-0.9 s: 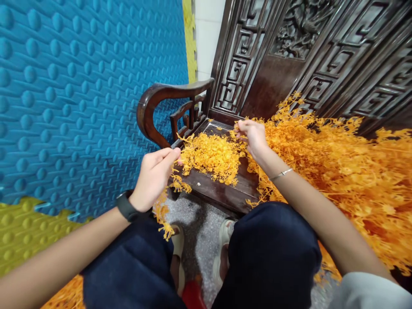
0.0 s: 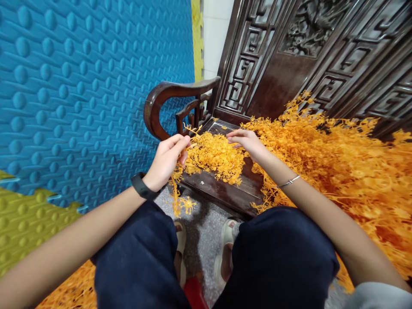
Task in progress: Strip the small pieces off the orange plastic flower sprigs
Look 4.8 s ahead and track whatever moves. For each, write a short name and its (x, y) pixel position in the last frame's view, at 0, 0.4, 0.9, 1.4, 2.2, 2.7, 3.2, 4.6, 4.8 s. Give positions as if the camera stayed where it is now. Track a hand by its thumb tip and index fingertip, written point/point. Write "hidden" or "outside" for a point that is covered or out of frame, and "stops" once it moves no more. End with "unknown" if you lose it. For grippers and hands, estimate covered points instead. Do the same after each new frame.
orange plastic flower sprig: (178, 174) (181, 171) (188, 165) (192, 160) (191, 154) (192, 154) (189, 156) (195, 158) (200, 162)
left hand: (190, 138)/(192, 149) (191, 138)/(193, 145) (192, 138)/(189, 135) (200, 145)/(193, 133) (199, 144)/(184, 127) (203, 147)/(188, 127) (195, 142)/(184, 126) (209, 155)/(190, 113) (213, 160)/(206, 138)
right hand: (228, 140)/(227, 138) (209, 151)/(208, 152) (197, 166)/(198, 164) (197, 163)/(198, 162) (203, 146)/(206, 146) (201, 144)/(205, 143) (200, 146)/(203, 145) (205, 138)/(209, 140) (200, 144)/(207, 144)

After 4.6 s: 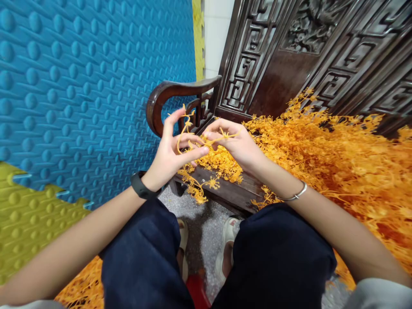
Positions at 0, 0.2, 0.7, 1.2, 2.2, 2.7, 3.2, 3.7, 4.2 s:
orange plastic flower sprig: (195, 154) (199, 158) (187, 159) (180, 172) (185, 163) (182, 162) (186, 173) (180, 188) (194, 184)
left hand: (208, 151)/(189, 111) (212, 156)/(205, 136) (196, 142)/(196, 153) (189, 146)/(185, 162) (186, 134)/(196, 133) (174, 128)/(184, 133) (147, 122)/(192, 124) (173, 128)/(175, 128) (201, 162)/(197, 162)
right hand: (204, 135)/(208, 137) (199, 140)/(206, 141) (202, 135)/(209, 137) (248, 117)/(250, 118) (202, 167)/(191, 157) (199, 175)/(187, 163) (213, 137)/(213, 132) (209, 147)/(202, 147) (205, 156)/(200, 145)

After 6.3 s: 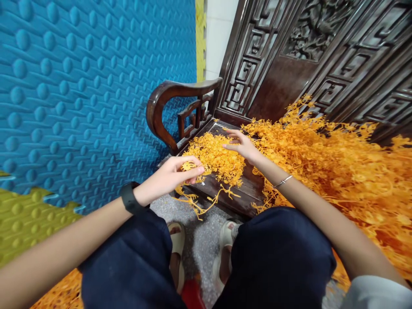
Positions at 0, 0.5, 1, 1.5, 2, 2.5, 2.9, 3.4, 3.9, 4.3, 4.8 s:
orange plastic flower sprig: (195, 187) (194, 183) (183, 188) (195, 182) (194, 190) (198, 190) (200, 178) (209, 195) (208, 211) (198, 191) (202, 215)
left hand: (207, 169)/(202, 176) (206, 161)/(194, 172) (188, 157)/(184, 166) (207, 169)/(205, 168) (212, 179)/(204, 182) (212, 170)/(208, 179) (209, 148)/(205, 158) (216, 169)/(212, 186) (215, 185)/(211, 206) (208, 174)/(197, 186) (203, 180)/(185, 198)
right hand: (223, 147)/(225, 133) (207, 166)/(215, 170) (243, 137)/(247, 142) (229, 145)/(232, 141) (197, 171)/(201, 167) (205, 162)/(207, 158) (203, 136)/(207, 137) (225, 120)/(226, 122) (225, 139)/(225, 136) (203, 183)/(205, 192) (219, 194)/(231, 196)

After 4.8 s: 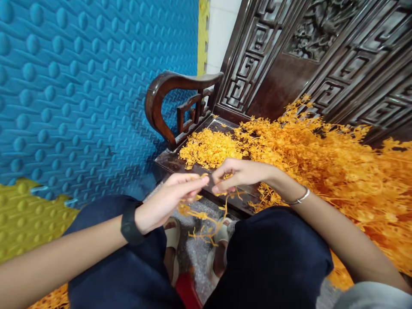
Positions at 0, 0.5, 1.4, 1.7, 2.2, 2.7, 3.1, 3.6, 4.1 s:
orange plastic flower sprig: (201, 210) (185, 193) (199, 193) (195, 191) (204, 208) (206, 211) (179, 210) (186, 196) (200, 208)
left hand: (203, 175)/(185, 192) (189, 163)/(199, 183) (210, 176)/(211, 163) (213, 176)/(210, 183) (218, 190)/(208, 201) (223, 193)/(208, 203) (188, 182)/(181, 195) (183, 158)/(193, 172) (207, 160)/(192, 183)
right hand: (218, 190)/(230, 192) (230, 146)/(231, 143) (205, 187)/(207, 180) (210, 184)/(212, 191) (221, 192)/(232, 201) (223, 191)/(238, 199) (239, 156)/(242, 164) (224, 144)/(224, 133) (200, 210)/(194, 200)

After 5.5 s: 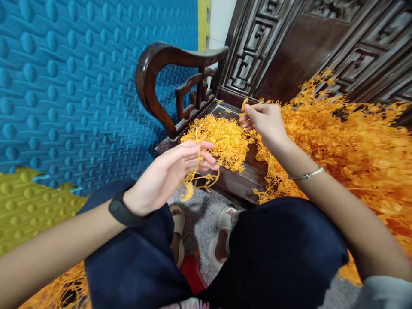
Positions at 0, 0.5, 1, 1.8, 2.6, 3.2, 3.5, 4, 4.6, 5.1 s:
orange plastic flower sprig: (198, 173) (199, 184) (186, 163) (189, 186) (180, 172) (188, 159) (201, 181) (208, 186) (196, 195) (181, 201)
left hand: (198, 149)/(215, 148) (220, 168)/(215, 135) (215, 151)/(208, 133) (216, 193)/(205, 188) (203, 155)/(204, 145) (211, 151)/(199, 127) (220, 179)/(207, 150) (222, 182)/(212, 169) (221, 186)/(214, 190) (210, 194)/(201, 194)
right hand: (244, 104)/(240, 115) (234, 118)/(239, 114) (212, 161)/(214, 162) (226, 191)/(234, 196) (231, 128)/(229, 119) (198, 166)/(202, 166) (211, 174)/(209, 170) (214, 176)/(208, 164) (215, 176)/(221, 176) (246, 138)/(254, 140)

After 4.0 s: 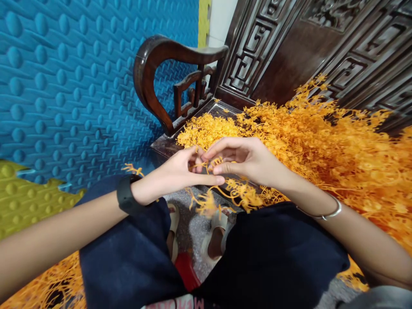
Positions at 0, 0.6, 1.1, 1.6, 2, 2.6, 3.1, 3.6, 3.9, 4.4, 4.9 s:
orange plastic flower sprig: (206, 184) (193, 193) (179, 198) (180, 178) (177, 168) (181, 171) (181, 178) (177, 174) (174, 169) (172, 169) (166, 171)
left hand: (220, 180)/(210, 167) (219, 184)/(212, 188) (208, 191)/(199, 191) (206, 161)/(197, 162) (211, 149)/(195, 151) (219, 174)/(195, 156) (208, 182)/(200, 168) (215, 176)/(196, 160) (205, 171)/(192, 155) (208, 165)/(193, 148) (201, 165)/(186, 156)
right hand: (213, 174)/(206, 162) (214, 174)/(219, 174) (244, 137)/(252, 140) (230, 129)/(231, 122) (207, 166)/(208, 160) (211, 153)/(214, 152) (207, 176)/(206, 166) (203, 169)/(210, 163) (205, 165)/(211, 149) (211, 146)/(216, 134) (236, 125)/(242, 122)

